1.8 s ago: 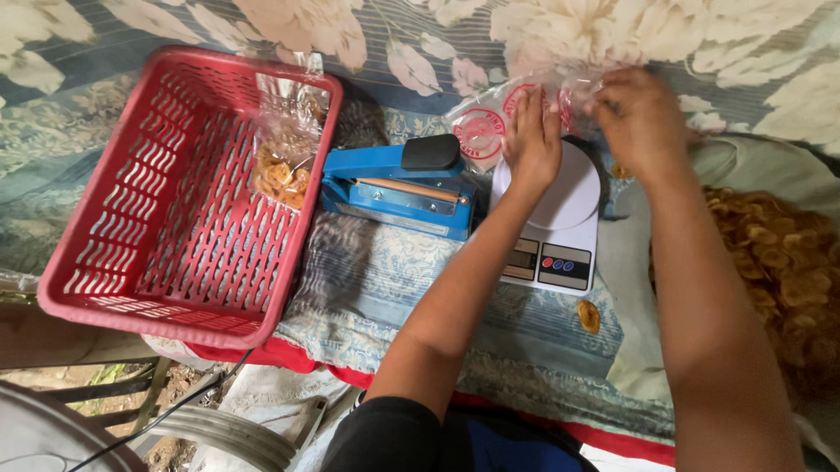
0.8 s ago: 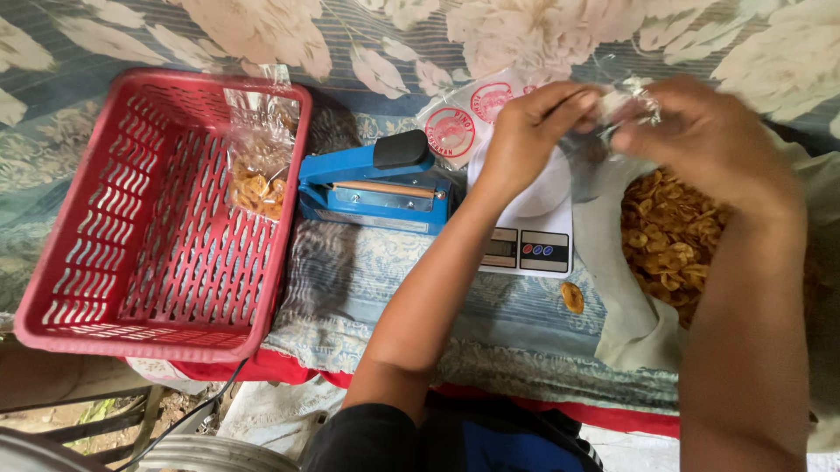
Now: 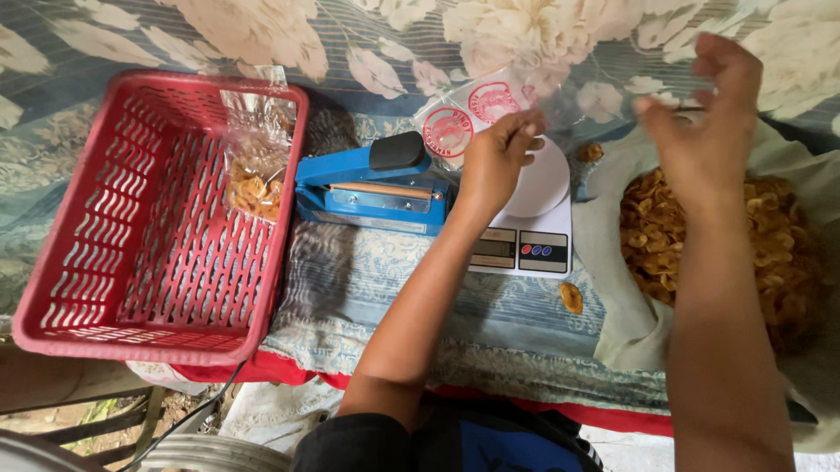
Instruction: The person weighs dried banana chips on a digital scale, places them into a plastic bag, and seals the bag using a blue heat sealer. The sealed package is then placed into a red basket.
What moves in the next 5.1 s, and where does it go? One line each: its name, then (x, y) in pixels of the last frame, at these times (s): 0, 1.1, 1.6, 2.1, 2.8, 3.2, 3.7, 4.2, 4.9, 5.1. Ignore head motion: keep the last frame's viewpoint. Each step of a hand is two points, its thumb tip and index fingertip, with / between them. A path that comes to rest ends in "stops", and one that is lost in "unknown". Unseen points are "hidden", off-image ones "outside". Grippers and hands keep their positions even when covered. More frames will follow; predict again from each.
clear plastic bag: (591, 108) (572, 145) (566, 140) (586, 161) (609, 139) stops
left hand: (531, 126)/(539, 115) (552, 140)/(548, 136) (558, 142)/(533, 134) (592, 152)/(591, 138) (586, 135)/(605, 113) (595, 112)/(601, 107) (600, 116)/(608, 107) (600, 117)/(610, 92) (602, 112)/(611, 92) (604, 116)/(613, 98)
right hand: (639, 107)/(692, 45) (577, 136)/(576, 132) (573, 148)/(579, 120) (611, 161)/(617, 149) (620, 153)/(622, 139) (700, 150)/(698, 149) (654, 215)/(669, 206) (697, 131)/(701, 124) (653, 206)/(659, 195) (641, 213)/(651, 199)

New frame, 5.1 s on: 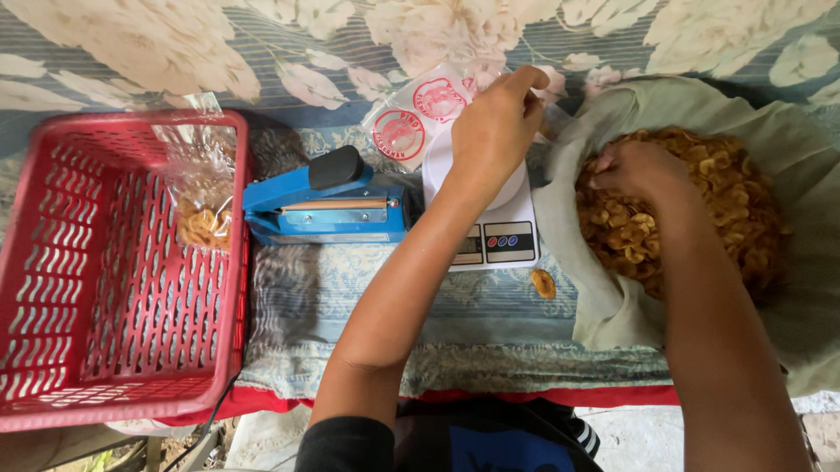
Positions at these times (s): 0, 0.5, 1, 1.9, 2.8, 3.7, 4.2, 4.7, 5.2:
banana chip: hidden hidden hidden hidden hidden hidden hidden (619, 154) (566, 105)
left hand: (534, 103)/(539, 84) (536, 102)/(539, 84) (528, 99)/(530, 86) (530, 84)/(532, 72) (530, 89)/(531, 82) (538, 88)/(539, 83) stops
right hand: (598, 188)/(606, 173) (624, 186)/(624, 173) (624, 140)/(631, 127) (635, 106)/(636, 98) (642, 110)/(651, 101) (654, 94)/(657, 106) (641, 155)/(651, 144) (625, 161)/(622, 142) (567, 106)/(571, 93)

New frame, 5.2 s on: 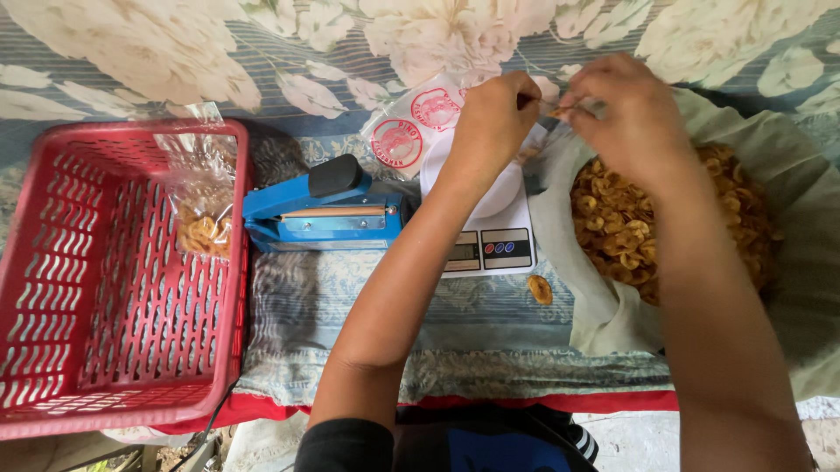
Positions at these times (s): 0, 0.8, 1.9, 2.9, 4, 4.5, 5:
right hand: (562, 114)/(565, 101) (618, 164)/(631, 151) (565, 120)/(560, 99) (628, 105)/(628, 96) (631, 171)/(625, 160) (570, 114)/(577, 97) (632, 110)/(640, 108)

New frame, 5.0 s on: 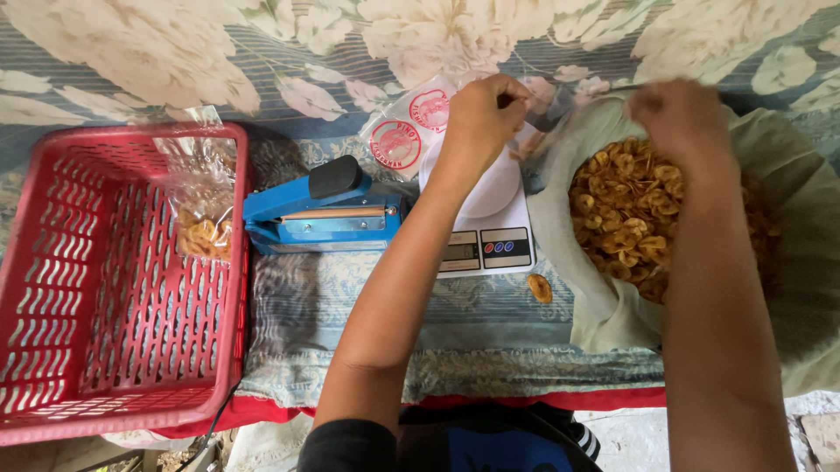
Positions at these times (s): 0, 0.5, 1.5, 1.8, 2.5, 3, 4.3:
clear plastic bag: (535, 131) (537, 131) (538, 132) (539, 129) (543, 128) (542, 128) (518, 126)
left hand: (520, 105)/(524, 100) (526, 114)/(525, 110) (525, 117)/(526, 109) (529, 115)/(530, 108) (527, 116)/(531, 109) (528, 118)/(530, 109) (498, 88)/(499, 81)
right hand: (627, 111)/(635, 108) (639, 122)/(647, 116) (604, 188)/(607, 182) (604, 178)/(617, 169) (633, 163)/(625, 152) (620, 172)/(629, 148) (628, 165)/(635, 144)

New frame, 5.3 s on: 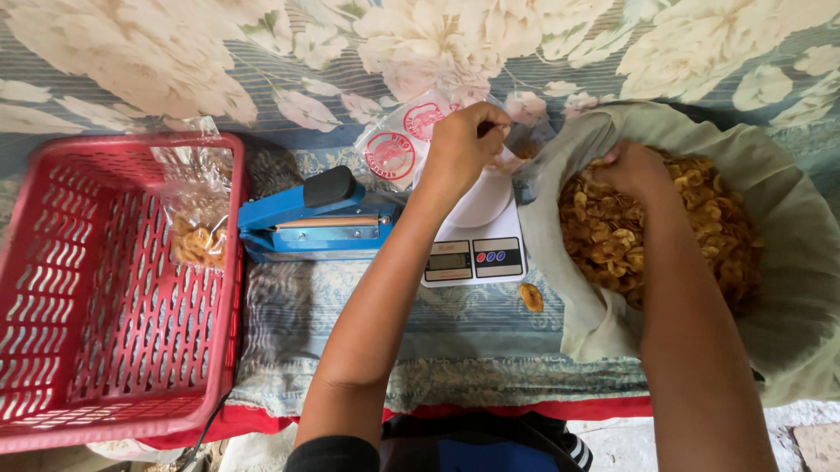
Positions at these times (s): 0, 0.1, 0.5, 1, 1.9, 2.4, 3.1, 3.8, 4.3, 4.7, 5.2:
right hand: (593, 180)/(610, 168) (595, 183)/(607, 169) (583, 111)/(589, 101) (529, 135)/(514, 127) (601, 177)/(608, 163) (623, 158)/(623, 154) (607, 161)/(602, 160) (579, 121)/(586, 106) (602, 137)/(605, 130) (592, 213)/(584, 184) (585, 221)/(580, 188)

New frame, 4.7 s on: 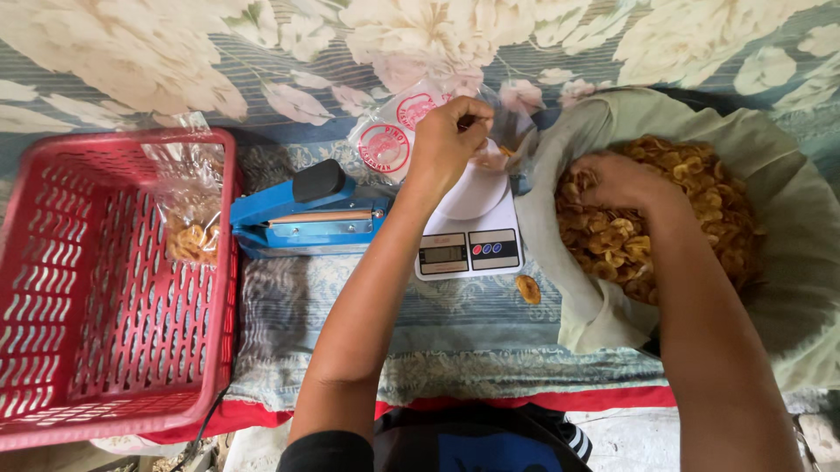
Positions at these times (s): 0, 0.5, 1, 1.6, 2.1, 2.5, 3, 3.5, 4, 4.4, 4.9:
banana chip: hidden hidden hidden hidden hidden hidden hidden (580, 156) (502, 139) hidden hidden
right hand: (583, 203)/(575, 174) (577, 211)/(570, 179) (586, 154)/(588, 145) (560, 98)/(557, 85) (627, 199)/(624, 167) (620, 188)/(614, 184) (601, 181)/(599, 167) (595, 155)/(593, 151) (506, 135)/(497, 121) (632, 161)/(633, 154) (635, 176)/(632, 171)

